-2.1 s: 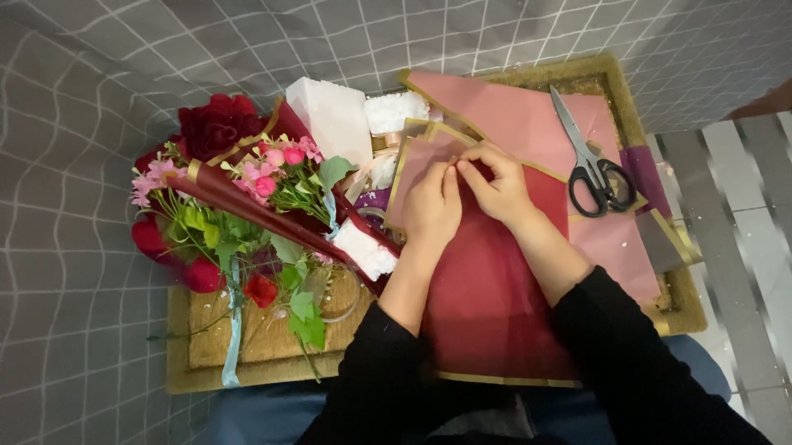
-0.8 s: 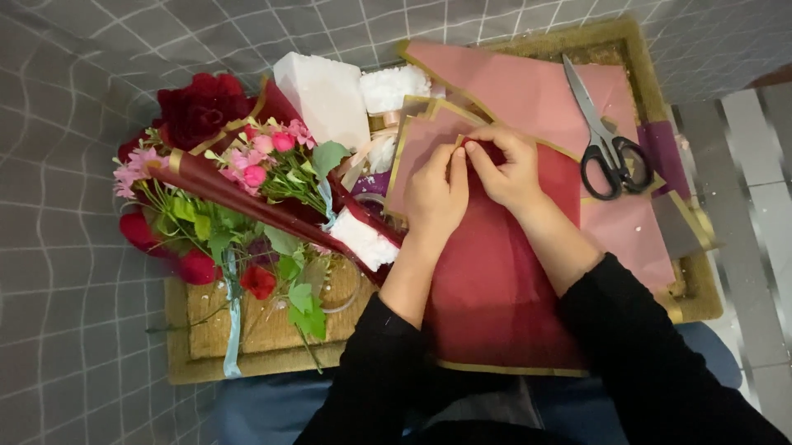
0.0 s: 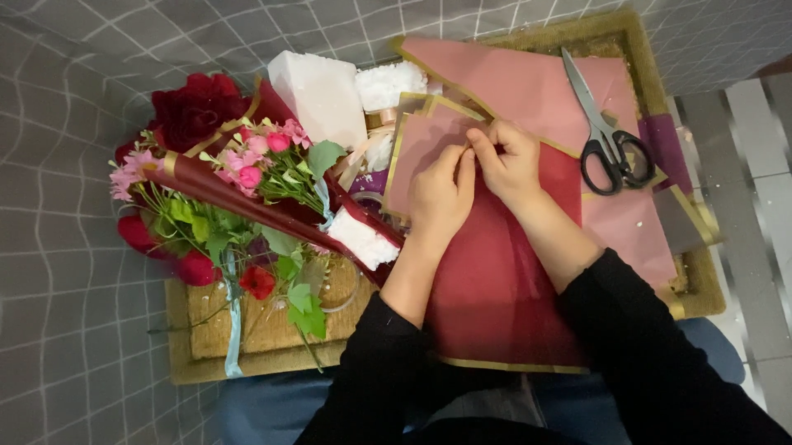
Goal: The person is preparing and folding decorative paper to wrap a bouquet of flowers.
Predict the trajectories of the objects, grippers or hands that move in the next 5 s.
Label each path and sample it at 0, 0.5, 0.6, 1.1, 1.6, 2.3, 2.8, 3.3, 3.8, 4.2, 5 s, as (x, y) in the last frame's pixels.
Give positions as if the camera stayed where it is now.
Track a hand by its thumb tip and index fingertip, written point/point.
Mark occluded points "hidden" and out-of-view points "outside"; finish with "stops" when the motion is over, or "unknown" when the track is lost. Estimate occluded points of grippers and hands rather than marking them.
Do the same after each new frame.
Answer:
left hand: (471, 154)/(469, 162) (464, 150)/(467, 153) (464, 150)/(468, 154) (457, 150)/(459, 153) (460, 149)/(465, 151) (455, 151)/(457, 138) (457, 152)/(458, 140) (458, 154)/(459, 142) stops
right hand: (472, 129)/(489, 153) (468, 133)/(467, 140) (468, 133)/(469, 139) (467, 134)/(463, 133) (465, 135)/(467, 134) (459, 142)/(464, 140) (460, 143)/(464, 140) (462, 147)/(464, 144) stops

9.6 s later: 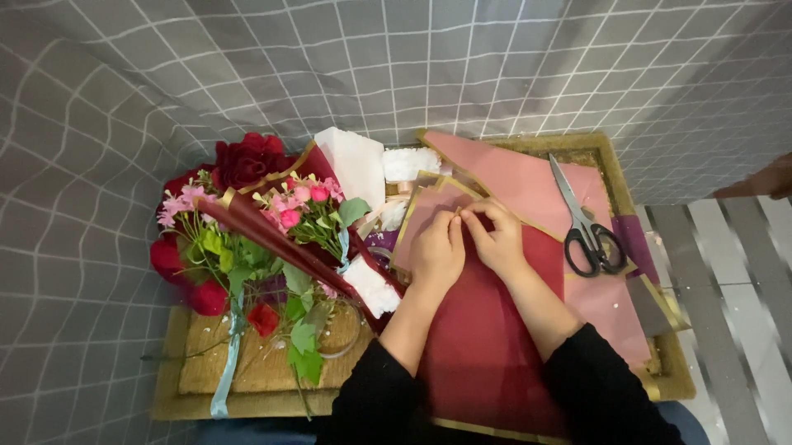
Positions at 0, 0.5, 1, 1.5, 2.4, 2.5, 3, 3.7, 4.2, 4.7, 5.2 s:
dark red wrapping paper with gold border: (493, 324) (491, 323) (491, 323) (489, 320) (490, 321) (491, 321) (492, 325) (492, 327) (489, 320) (495, 303) (493, 292)
left hand: (459, 222)/(458, 224) (455, 219)/(455, 224) (461, 222)/(461, 227) (449, 219)/(450, 215) (449, 217)/(459, 210) (448, 219)/(460, 215) (451, 227)/(461, 229) (460, 239)/(474, 241) (433, 229)/(447, 230) (441, 225)/(454, 226) (431, 212)/(443, 209)
right hand: (463, 213)/(462, 212) (460, 213)/(460, 212) (463, 211)/(465, 213) (474, 205)/(472, 204) (473, 213)/(479, 217) (469, 215)/(476, 222) (463, 219)/(460, 223) (474, 230)/(466, 231) (507, 201)/(498, 206) (568, 168)/(565, 210) (538, 194)/(543, 187)

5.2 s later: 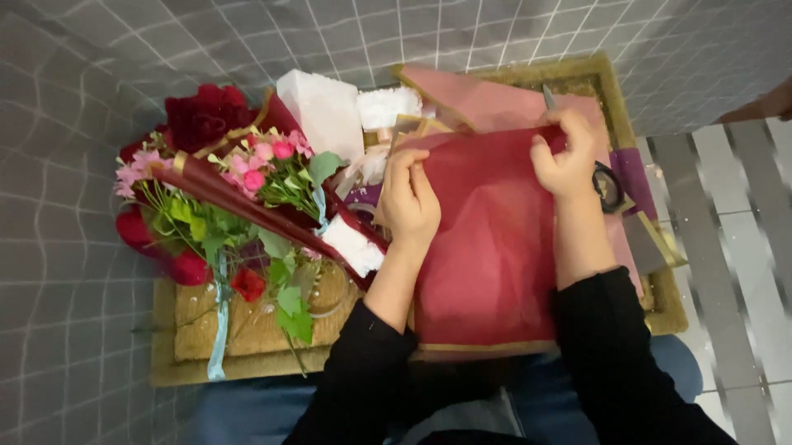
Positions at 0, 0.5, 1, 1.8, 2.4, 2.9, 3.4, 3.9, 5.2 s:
dark red wrapping paper with gold border: (485, 241) (485, 194) (482, 198) (487, 184) (487, 178) (486, 185) (488, 192) (485, 189) (520, 160)
left hand: (414, 160)/(428, 156) (461, 192)/(453, 162) (459, 201)/(441, 168) (452, 207)/(429, 169) (453, 198)/(426, 169) (442, 189)/(425, 169) (443, 183)/(432, 167) (471, 180)/(440, 158) (446, 180)/(426, 154)
right hand: (533, 134)/(538, 126) (549, 118)/(554, 104) (478, 170)/(475, 155) (476, 200)/(472, 182) (485, 194)/(479, 182) (473, 198)/(476, 184) (469, 193)/(468, 184) (508, 166)/(479, 160) (540, 132)/(546, 121)

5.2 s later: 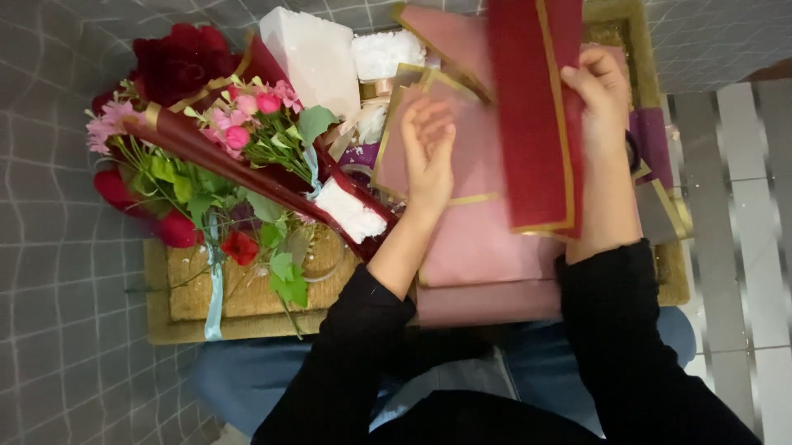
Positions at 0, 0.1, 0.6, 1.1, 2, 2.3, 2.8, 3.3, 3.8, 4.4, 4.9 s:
dark red wrapping paper with gold border: (537, 111) (538, 112) (521, 107) (519, 105) (506, 130) (489, 148) (478, 157) (478, 169) (480, 174) (480, 156) (477, 167)
left hand: (452, 133)/(430, 101) (455, 133)/(443, 105) (468, 140)/(473, 127) (452, 148)/(463, 144) (444, 139)/(443, 129) (508, 179)/(502, 142) (507, 211)/(486, 164) (505, 232)/(489, 182) (486, 276)/(483, 230) (491, 229)/(469, 180) (487, 237)/(461, 189)
right hand: (564, 78)/(573, 65) (552, 91)/(566, 77) (576, 90)/(570, 52) (596, 59)/(597, 56) (577, 74)/(573, 77) (552, 97)/(550, 94) (465, 151)/(456, 119) (459, 162)/(452, 119) (473, 136)/(479, 85) (468, 176)/(463, 135) (477, 150)/(483, 98)

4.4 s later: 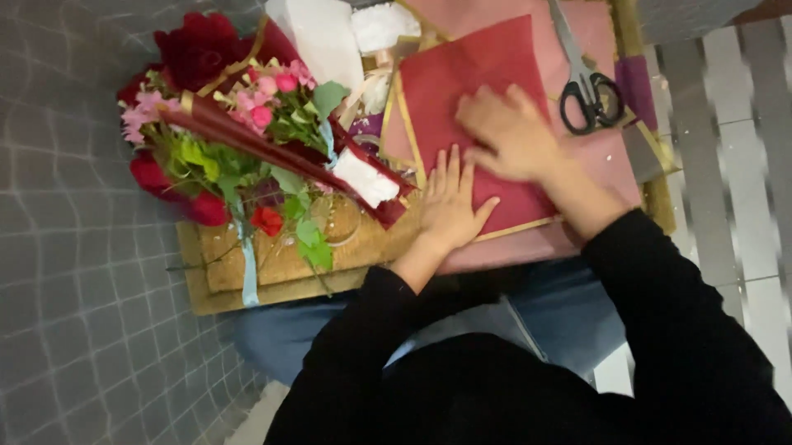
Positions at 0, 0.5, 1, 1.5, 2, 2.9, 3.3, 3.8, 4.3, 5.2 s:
dark red wrapping paper with gold border: (479, 130) (476, 140) (473, 142) (477, 144) (474, 145) (483, 142) stops
left hand: (495, 200)/(469, 155) (491, 208)/(463, 164) (494, 199)/(464, 161) (496, 140)/(458, 97) (489, 154)/(457, 101) (451, 115)/(433, 80) stops
right hand: (469, 151)/(461, 111) (476, 124)/(477, 72) (475, 125)/(478, 69) (487, 100)/(486, 60) (460, 119)/(465, 71) (475, 117)/(483, 63) (457, 133)/(452, 92) (471, 110)/(475, 63) (454, 123)/(449, 80) (467, 116)/(470, 64)

